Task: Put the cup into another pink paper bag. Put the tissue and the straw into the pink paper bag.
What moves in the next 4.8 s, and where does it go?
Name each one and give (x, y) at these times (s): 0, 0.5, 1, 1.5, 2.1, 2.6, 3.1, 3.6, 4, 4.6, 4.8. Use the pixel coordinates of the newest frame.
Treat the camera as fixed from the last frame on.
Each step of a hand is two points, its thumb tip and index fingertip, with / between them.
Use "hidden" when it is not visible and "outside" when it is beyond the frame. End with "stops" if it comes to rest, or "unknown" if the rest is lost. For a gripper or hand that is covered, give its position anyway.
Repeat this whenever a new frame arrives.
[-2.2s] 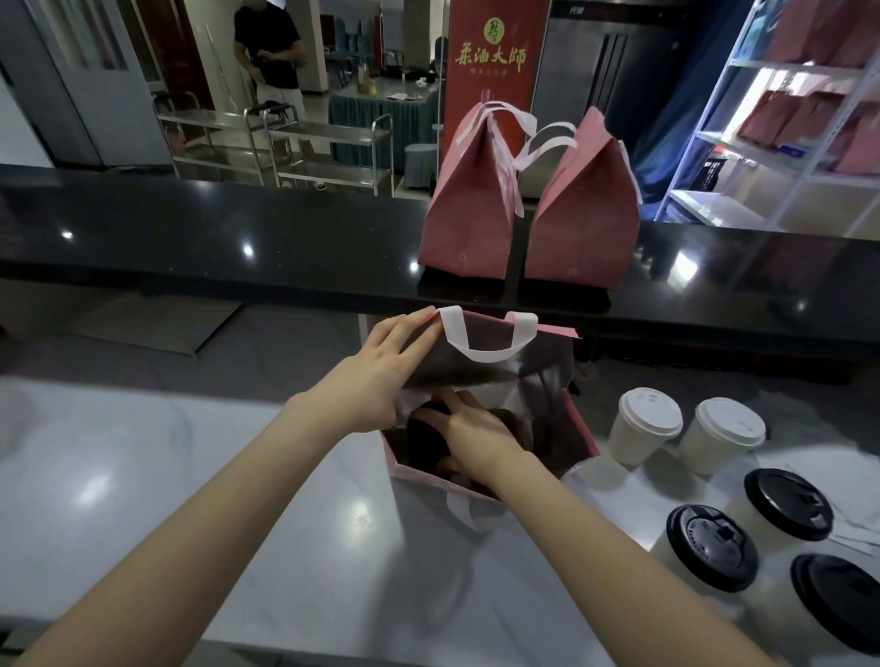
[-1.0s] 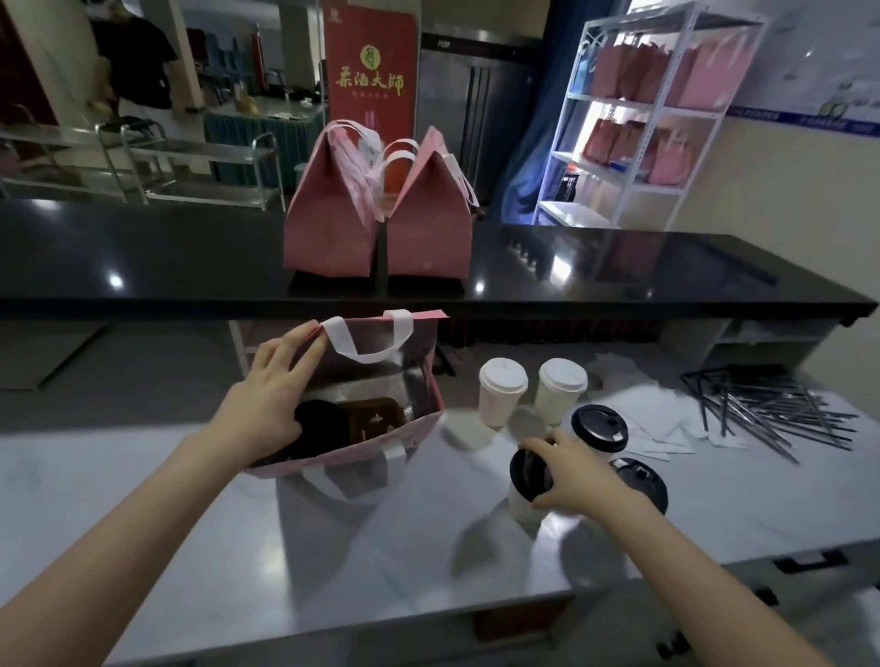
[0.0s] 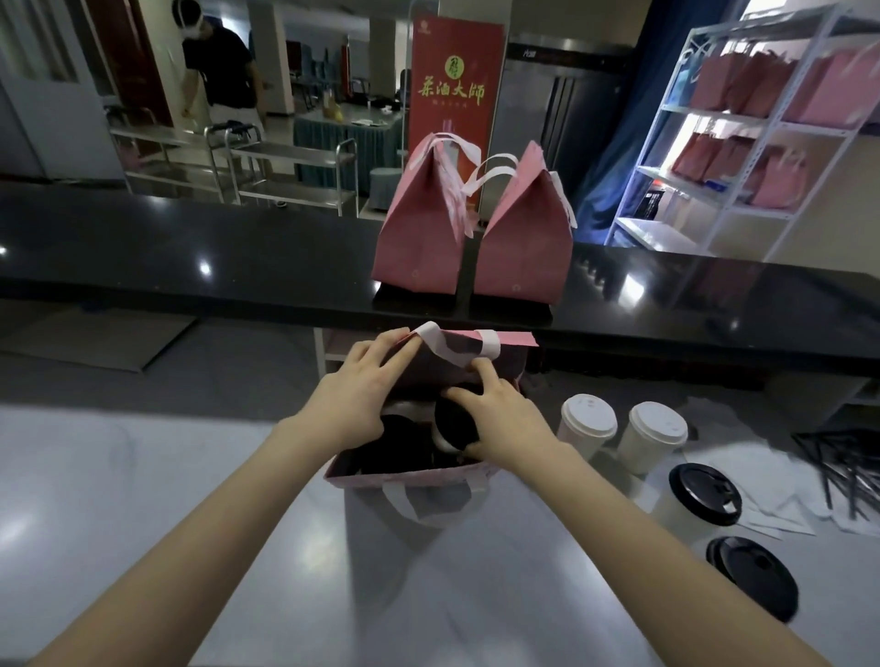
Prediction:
pink paper bag with white handles: (426, 419) (432, 408) (426, 409) (425, 406) (431, 412) (439, 413) stops
paper cup with black lid: (455, 422) (442, 426) (437, 423) (438, 425) (441, 387) hidden hidden hidden hidden hidden hidden
left hand: (378, 411)/(416, 329) (371, 398)/(402, 311) (370, 395)/(405, 312) (375, 386)/(408, 306) (395, 354)/(398, 325) (411, 374)/(416, 358) (628, 421)/(636, 413) (879, 503)/outside (863, 486)/(866, 482) (874, 496)/(836, 471) (842, 489)/(833, 476)
right hand: (469, 443)/(446, 385) (458, 450)/(435, 396) (462, 436)/(434, 397) (450, 437)/(427, 389) (520, 410)/(516, 404) (521, 398)/(511, 372) (780, 483)/(760, 467) outside outside outside/(868, 472) outside/(864, 473)

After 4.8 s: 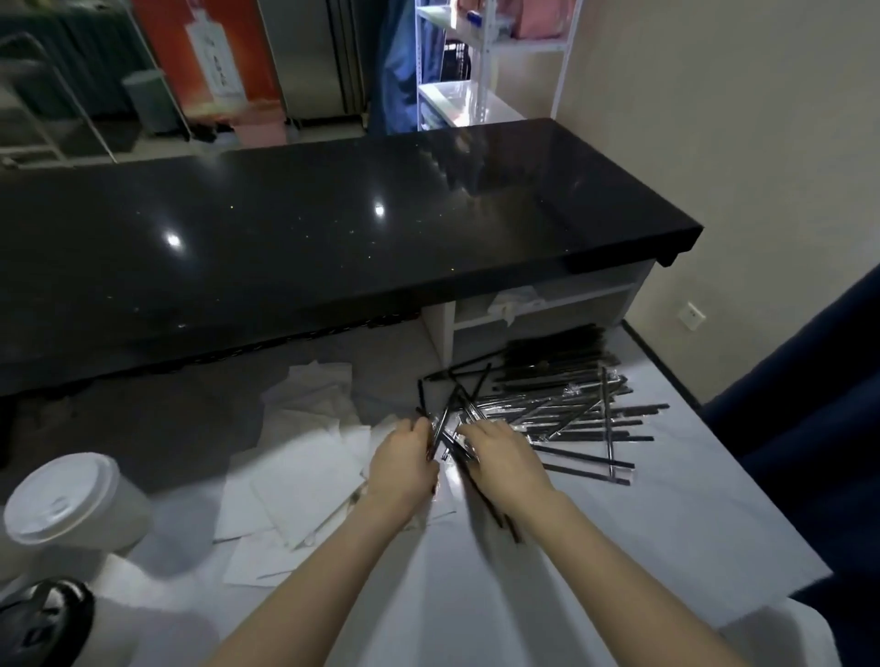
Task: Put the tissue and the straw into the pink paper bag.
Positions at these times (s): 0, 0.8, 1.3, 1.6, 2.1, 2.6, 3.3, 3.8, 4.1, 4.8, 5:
black wrapped straw: (443, 426) (202, 478) outside outside outside outside hidden hidden hidden hidden hidden
white tissue: (305, 479) (305, 479) (305, 479) (305, 479) (305, 479) (305, 479) (305, 479) (305, 479) (305, 479) (304, 483) (287, 484)
left hand: (427, 460)/(424, 441) (167, 503)/(173, 482) outside unknown
right hand: (472, 453)/(460, 426) (274, 464)/(244, 453) outside outside outside outside outside outside/(23, 486) (268, 489)/(270, 467) (327, 474)/(317, 426) (308, 478)/(297, 427)

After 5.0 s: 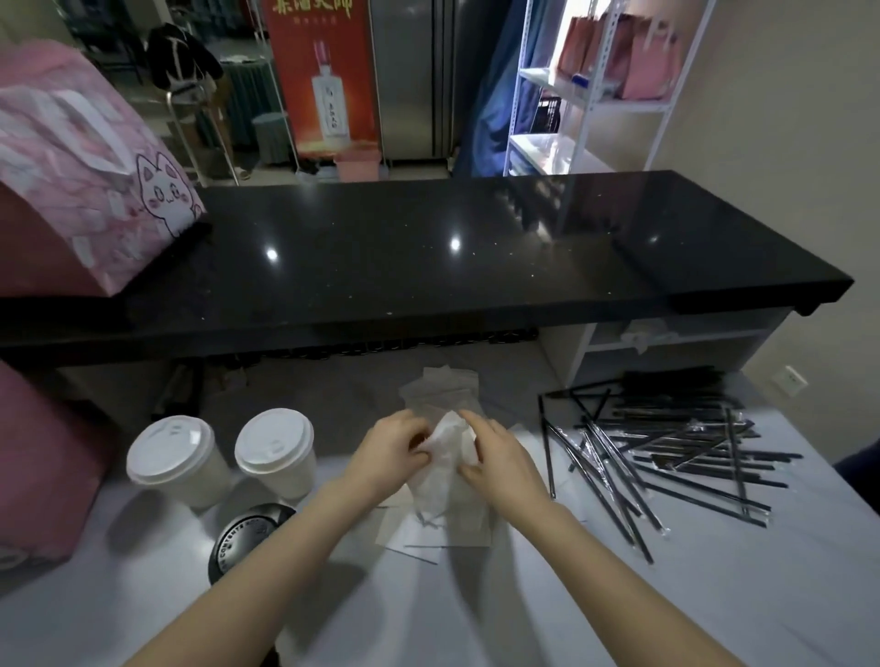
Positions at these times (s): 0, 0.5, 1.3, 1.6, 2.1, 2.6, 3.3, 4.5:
pink paper bag with white handles: (44, 468) (44, 468) (46, 468) (55, 467) (60, 475) (100, 472) (99, 480) (86, 484)
white tissue: (443, 465) (94, 419) outside outside hidden hidden hidden hidden
left hand: (421, 452)/(421, 449) (38, 416)/(35, 398) outside outside outside outside outside outside
right hand: (464, 462)/(456, 416) (127, 398)/(118, 390) outside outside outside outside outside outside

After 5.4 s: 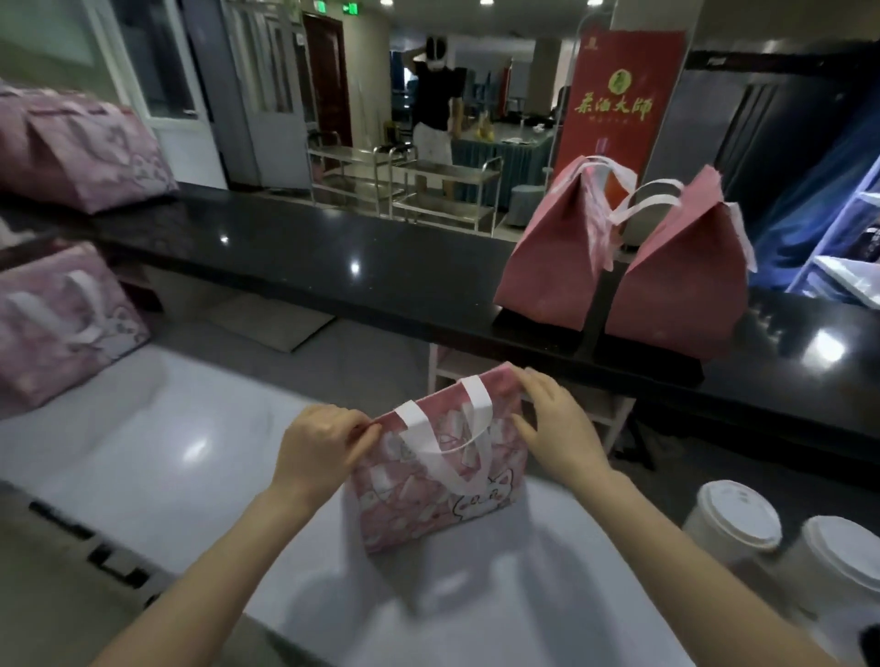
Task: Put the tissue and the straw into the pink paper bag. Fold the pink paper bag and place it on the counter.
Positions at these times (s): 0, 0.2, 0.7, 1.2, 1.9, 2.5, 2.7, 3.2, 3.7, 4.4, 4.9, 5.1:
pink paper bag with white handles: (440, 461) (395, 467) (370, 474) (295, 405) (413, 252) (468, 241) (463, 235) stops
pink paper bag with white handles: (62, 323) (62, 323) (62, 323) (62, 323) (62, 323) (62, 323) (62, 323) (62, 323) (62, 323) outside (144, 369) (268, 410)
left hand: (376, 422)/(364, 434) (348, 449)/(331, 473) (341, 582)/(321, 478) (235, 491)/(223, 405) (362, 294)/(357, 220) (430, 266)/(426, 208) (413, 269)/(405, 214) (154, 354)/(148, 315) outside outside (99, 385)/(99, 373) (202, 428)/(202, 413)
right hand: (510, 413)/(513, 364) (442, 479)/(442, 423) (394, 590)/(391, 469) (315, 491)/(293, 401) (415, 304)/(404, 213) (475, 271)/(483, 207) (455, 272)/(473, 220) (211, 344)/(213, 303) (29, 343)/(18, 302) (56, 292)/(41, 280) (195, 396)/(177, 381) (301, 455)/(284, 435)

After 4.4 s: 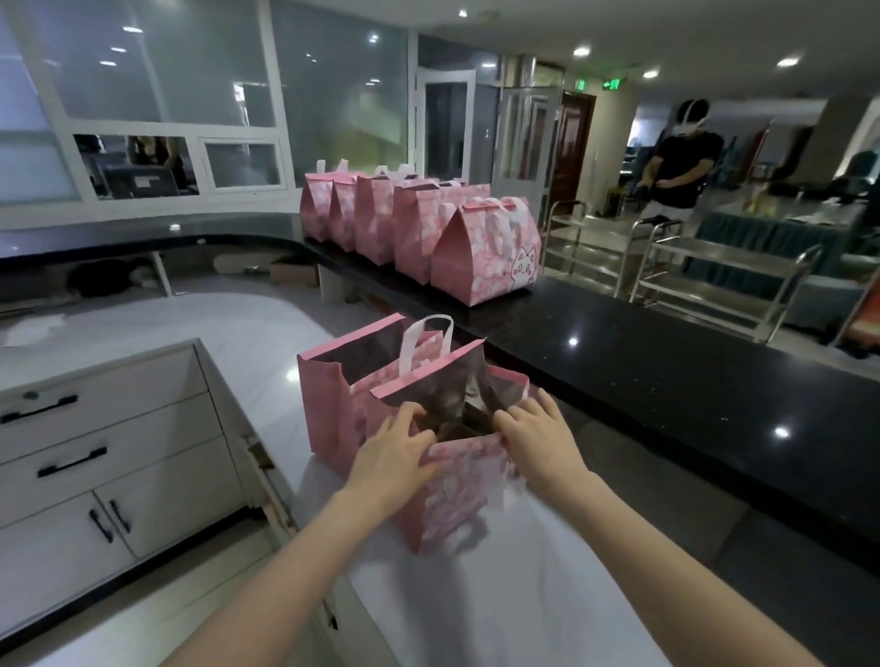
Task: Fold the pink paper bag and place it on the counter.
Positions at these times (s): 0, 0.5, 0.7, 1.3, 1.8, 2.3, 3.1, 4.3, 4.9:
pink paper bag with white handles: (454, 447) (665, 598) outside outside outside outside outside outside outside
left hand: (443, 463)/(425, 453) outside outside unknown
right hand: (505, 444)/(491, 424) outside outside unknown

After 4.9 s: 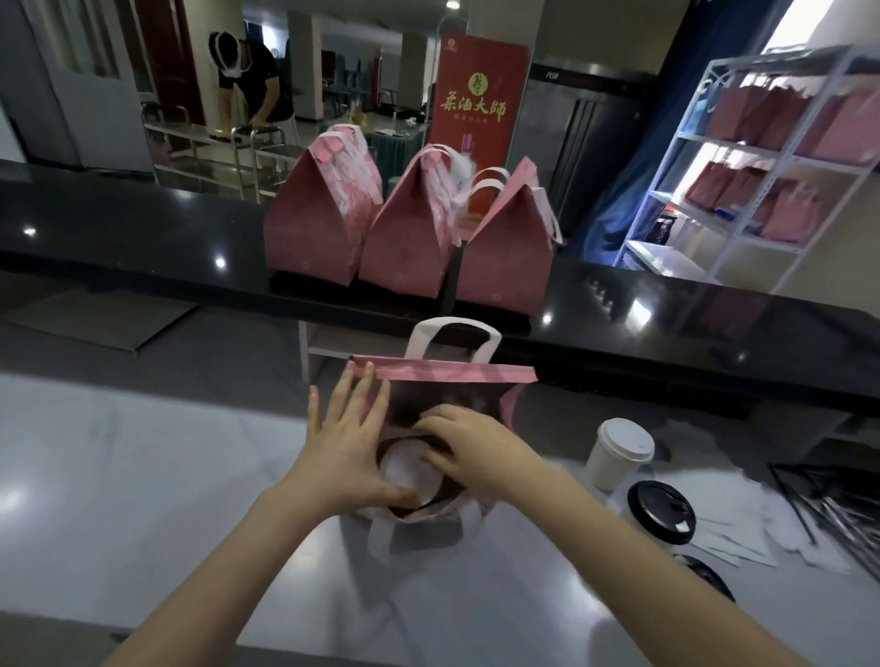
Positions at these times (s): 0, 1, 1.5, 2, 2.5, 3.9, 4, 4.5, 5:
pink paper bag with white handles: (433, 440) (466, 458) (469, 457) (444, 465) (459, 459) (466, 435) (463, 432) (453, 424) (451, 430)
paper cup with white lid: (410, 470) (435, 467) stops
paper cup with white lid: (619, 452) (602, 454) (590, 418) (481, 413) (489, 465) (458, 433) (454, 432) (442, 426) (469, 448)
left hand: (421, 490)/(384, 370) (455, 516)/(421, 393) (473, 532)/(430, 396) (475, 516)/(418, 386) (447, 531)/(416, 391) (453, 489)/(431, 369) (452, 483)/(431, 366) (447, 467)/(413, 363) (449, 466)/(407, 365)
right hand: (424, 448)/(412, 419) (615, 461)/(602, 418) (598, 438)/(608, 382) (493, 459)/(478, 371) (506, 480)/(479, 432) (469, 462)/(457, 395) (466, 458)/(454, 395) (455, 424)/(440, 389) (475, 444)/(471, 422)

